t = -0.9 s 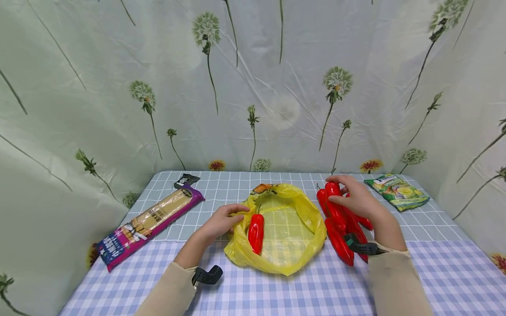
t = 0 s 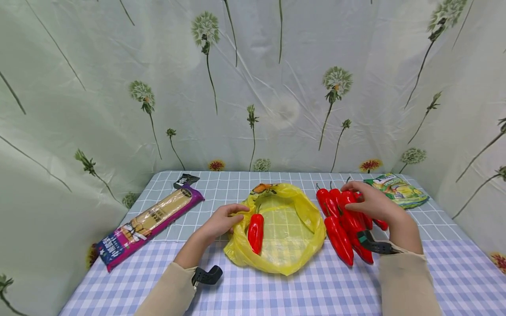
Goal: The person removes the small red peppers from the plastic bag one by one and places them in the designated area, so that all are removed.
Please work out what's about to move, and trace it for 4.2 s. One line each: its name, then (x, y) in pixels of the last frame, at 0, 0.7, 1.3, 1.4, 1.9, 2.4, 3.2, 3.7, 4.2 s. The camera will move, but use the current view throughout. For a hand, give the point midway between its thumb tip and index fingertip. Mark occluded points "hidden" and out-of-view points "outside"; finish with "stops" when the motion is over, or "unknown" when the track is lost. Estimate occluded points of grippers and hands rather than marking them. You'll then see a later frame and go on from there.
long red pepper: (353, 215) (365, 222) (373, 233) stops
right hand: (342, 200) (354, 207) (355, 213) (354, 211) (346, 194) (334, 190) (311, 194) (298, 199) (288, 204)

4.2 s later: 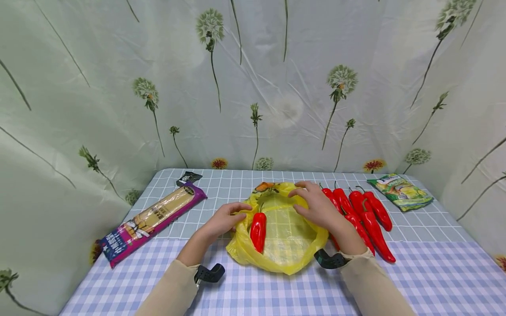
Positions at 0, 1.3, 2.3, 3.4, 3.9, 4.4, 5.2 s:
long red pepper: (259, 232) (259, 232) (259, 232) (261, 230) (269, 220) (287, 210) (324, 199)
right hand: (291, 203) (264, 217) (250, 225) (254, 219) (261, 206) (277, 194) (314, 182)

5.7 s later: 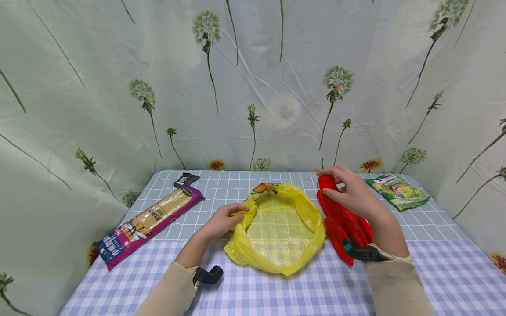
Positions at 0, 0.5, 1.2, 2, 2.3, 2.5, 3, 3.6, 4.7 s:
long red pepper: (330, 200) (334, 203) (338, 207) (349, 212) (350, 213) (352, 214) (360, 213) (378, 217) (384, 224)
right hand: (320, 183) (323, 187) (326, 193) (336, 201) (336, 203) (337, 202) (345, 200) (360, 200) (364, 199)

